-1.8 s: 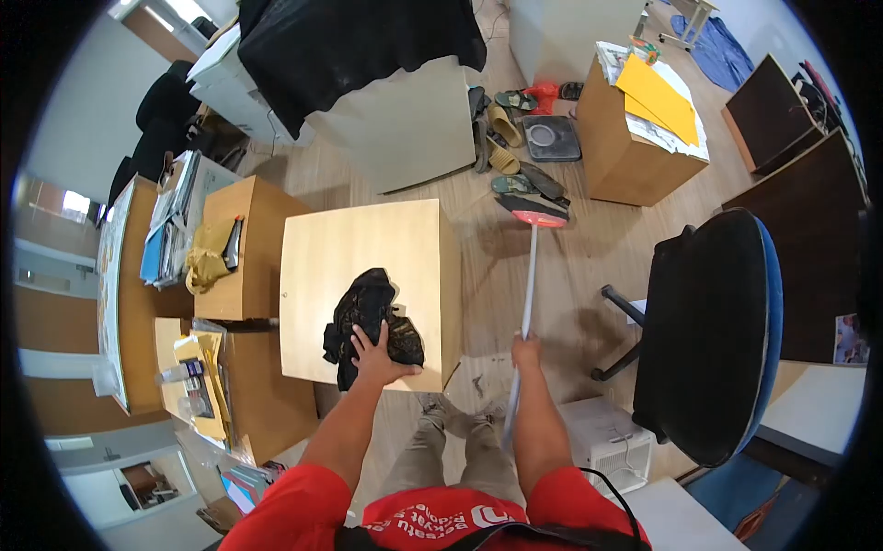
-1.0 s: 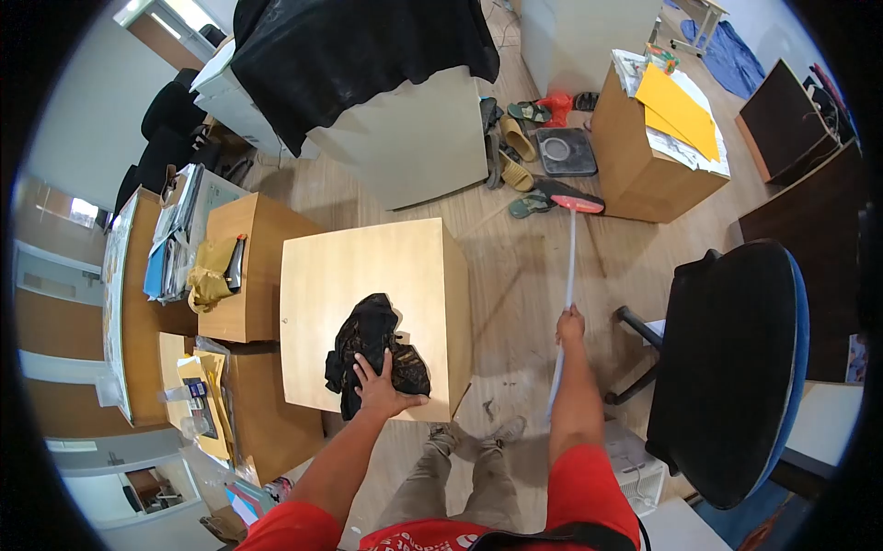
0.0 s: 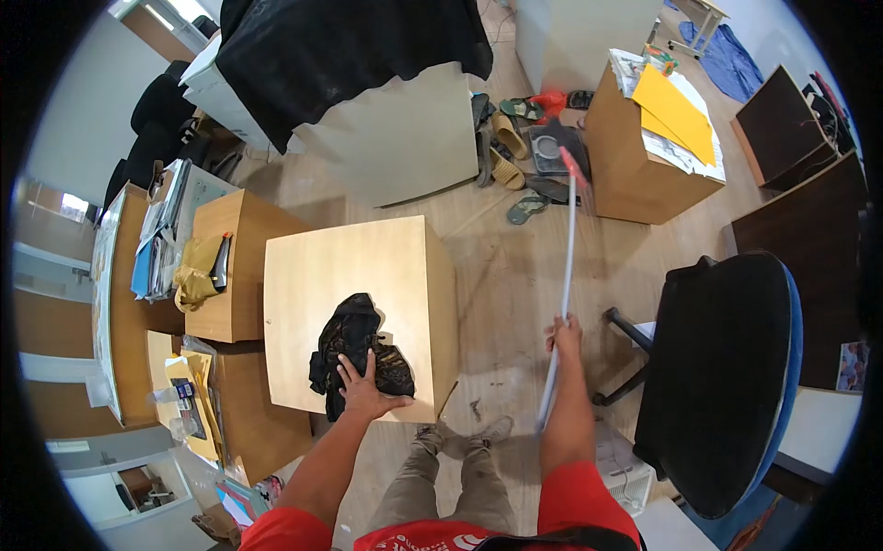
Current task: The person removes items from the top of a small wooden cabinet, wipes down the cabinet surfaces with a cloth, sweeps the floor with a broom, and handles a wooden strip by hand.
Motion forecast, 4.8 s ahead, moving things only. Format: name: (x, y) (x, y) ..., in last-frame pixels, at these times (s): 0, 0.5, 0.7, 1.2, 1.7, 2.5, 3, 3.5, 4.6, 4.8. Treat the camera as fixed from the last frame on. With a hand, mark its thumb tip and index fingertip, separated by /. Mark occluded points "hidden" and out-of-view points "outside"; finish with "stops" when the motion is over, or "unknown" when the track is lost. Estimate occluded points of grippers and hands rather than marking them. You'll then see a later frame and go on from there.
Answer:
broom with pink head and white handle: (570, 255) (581, 245) (587, 248) (580, 299) (561, 267) (582, 263) (572, 314) (572, 247) (558, 299) (605, 307)
gray-brown slipper: (549, 189) (549, 189) (549, 189) (538, 187) (544, 189) (544, 189) (544, 189) (544, 189) (435, 232) (370, 139)
right hand: (557, 314)/(556, 316) (575, 280)/(568, 292) (586, 290)/(578, 304) (591, 398)/(586, 401) (568, 336)/(576, 328) (598, 316)/(601, 311) (597, 410)/(601, 399) (588, 292)/(587, 294) (577, 361)/(572, 362) (612, 364)/(610, 361)

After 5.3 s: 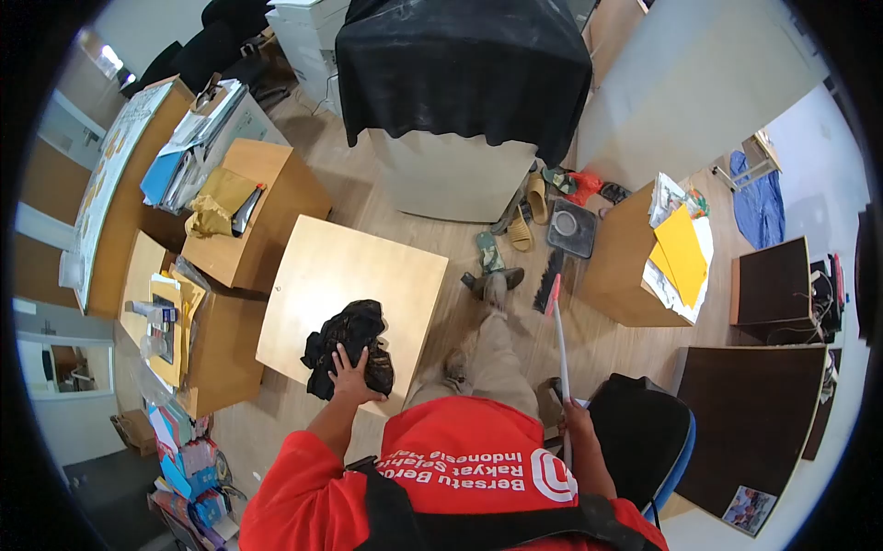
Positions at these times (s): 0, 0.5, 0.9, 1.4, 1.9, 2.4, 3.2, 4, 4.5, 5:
broom with pink head and white handle: (561, 344) (561, 331) (561, 337) (563, 350) (510, 332) (487, 371) (513, 376) (390, 500) (483, 471) (396, 506)
right hand: (565, 400)/(564, 396) (568, 387)/(565, 384) (569, 399)/(568, 395) (564, 416)/(565, 408) (530, 400)/(534, 391) (482, 421)/(491, 412) (487, 421)/(497, 411) (366, 550)/(371, 550) (450, 501)/(465, 495) outside/(409, 536)

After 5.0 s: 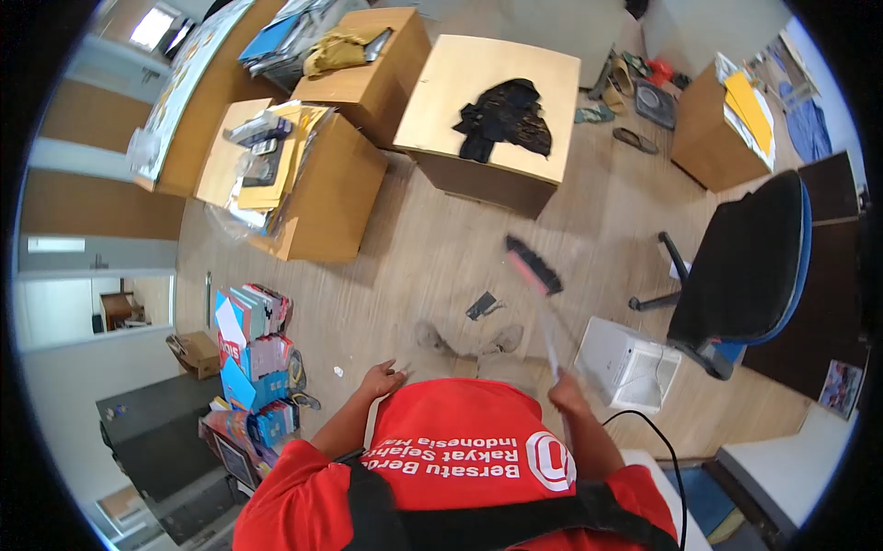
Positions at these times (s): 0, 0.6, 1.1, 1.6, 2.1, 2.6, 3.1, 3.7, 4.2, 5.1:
broom with pink head and white handle: (546, 324) (463, 272) (449, 302) (417, 342) (506, 360) (387, 369) (419, 328) (379, 350) (415, 370) (342, 363)
small flat black rectangular piece: (481, 306) (481, 306) (481, 306) (481, 306) (481, 306) (421, 326) (376, 343) stops
left hand: (405, 373)/(390, 360) (332, 404)/(324, 398) (338, 412)/(334, 408) (343, 403)/(338, 395) (338, 399)/(334, 391) (345, 420)/(343, 415) (348, 424)/(346, 419) (341, 422)/(338, 417) (327, 404)/(325, 397) (351, 452)/(348, 449)
right hand: (552, 393)/(558, 372) (483, 325)/(487, 300) (474, 367)/(479, 339) (461, 398)/(462, 372) (500, 389)/(522, 372) (420, 409)/(427, 385) (434, 368)/(441, 343) (420, 409)/(425, 382) (435, 413)/(445, 398) (368, 388)/(370, 371)

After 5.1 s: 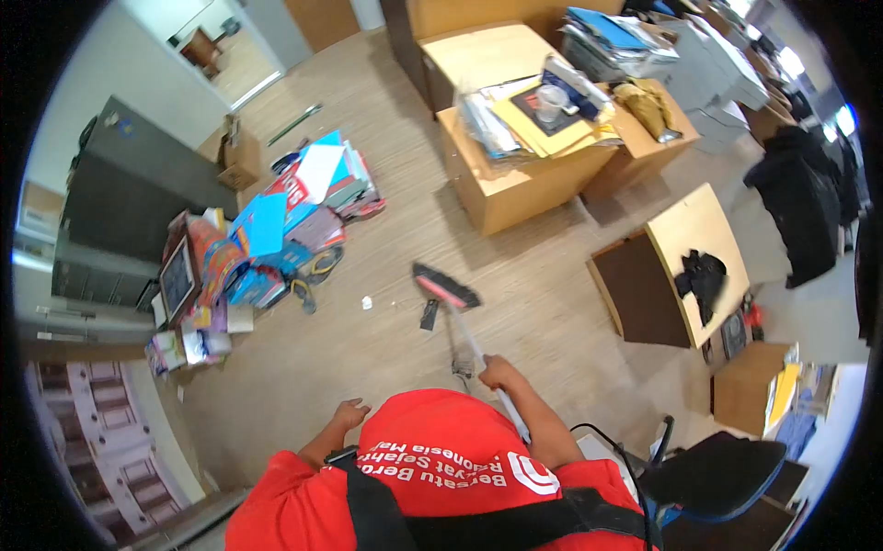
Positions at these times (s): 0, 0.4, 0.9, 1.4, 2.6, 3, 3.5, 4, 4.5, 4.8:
broom with pink head and white handle: (466, 333) (559, 355) (618, 441) (700, 427) (751, 320) (747, 332) (750, 370) (757, 326) (737, 358) (743, 374)
green camouflage sandal: hidden hidden (707, 308) (707, 308) (707, 308) (726, 313) (749, 361) (766, 355) stops
left hand: (370, 408)/(359, 398) (416, 351)/(408, 342) (466, 327)/(457, 313) (585, 335)/(574, 315) (663, 322)/(645, 309) (711, 340)/(695, 331) (710, 326)/(695, 314) (712, 333)/(698, 318) (711, 333)/(697, 318) (716, 329)/(703, 313)
right hand: (482, 377)/(484, 360) (543, 417)/(550, 401) (601, 445)/(596, 445) (687, 437)/(683, 437) (745, 342)/(740, 341) (742, 351)/(739, 351) (744, 381)/(741, 380) (753, 352)/(750, 352) (733, 377)/(727, 376) (737, 392)/(731, 391)

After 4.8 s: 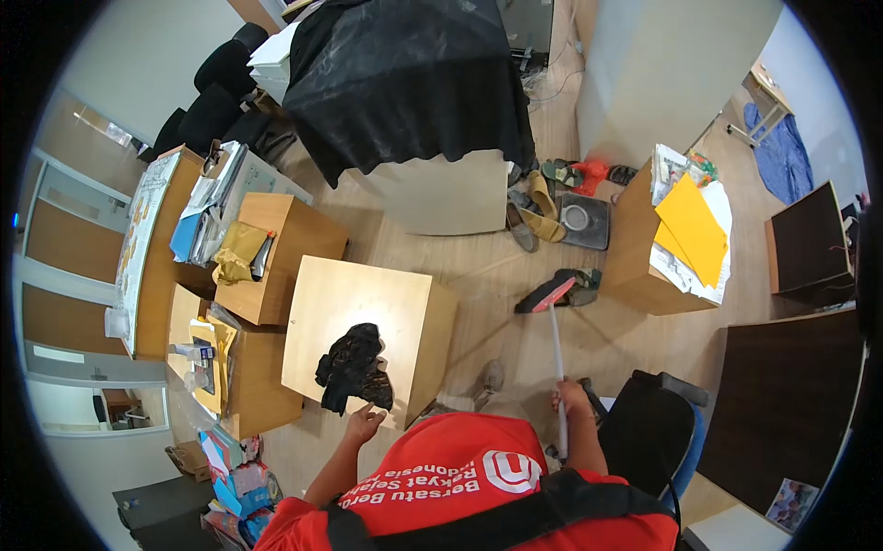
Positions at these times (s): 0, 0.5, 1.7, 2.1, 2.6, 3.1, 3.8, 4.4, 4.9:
broom with pink head and white handle: (557, 342) (571, 339) (585, 302) (584, 322) (585, 324) (586, 324) (581, 289) (553, 298) (524, 305)
long thin wooden strip with a dark side: hidden hidden (499, 270) (499, 270) (476, 284) (483, 298) (519, 285) (441, 294) (362, 374)
left hand: (385, 414)/(369, 404) (416, 391)/(402, 376) (500, 273)/(492, 271) (505, 270)/(497, 261) (501, 288)/(496, 281) (496, 293)/(496, 293) (514, 272)/(525, 266) (450, 291)/(448, 276) (347, 363)/(321, 360)
right hand: (557, 382)/(556, 377) (567, 381)/(569, 380) (571, 369)/(575, 370) (564, 384)/(568, 386) (557, 380)/(560, 382) (551, 380)/(556, 383) (579, 359)/(581, 364) (575, 320)/(579, 328) (543, 301)/(551, 308)

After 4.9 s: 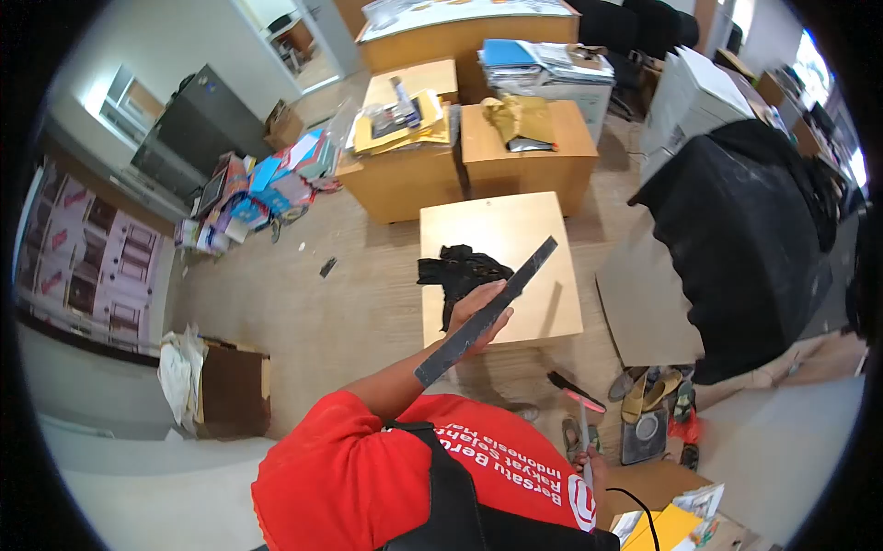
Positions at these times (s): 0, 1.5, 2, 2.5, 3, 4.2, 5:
broom with pink head and white handle: (584, 430) (501, 402) (399, 390) (332, 370) (358, 397) (285, 248) (242, 219)
long thin wooden strip with a dark side: (488, 313) (345, 206) (333, 221) (275, 250) (261, 245) (262, 201) (261, 207)
left hand: (510, 312)/(505, 286) (352, 204)/(349, 186) (328, 218)/(331, 205) (270, 253)/(274, 242) (250, 241)/(254, 231) (235, 195)/(236, 193) (239, 201)/(254, 205)
right hand: (590, 445)/(586, 454) (474, 423)/(471, 424) (366, 403)/(367, 404) (299, 396)/(297, 396) (331, 401)/(337, 406) (274, 261)/(281, 267) (246, 206)/(244, 217)

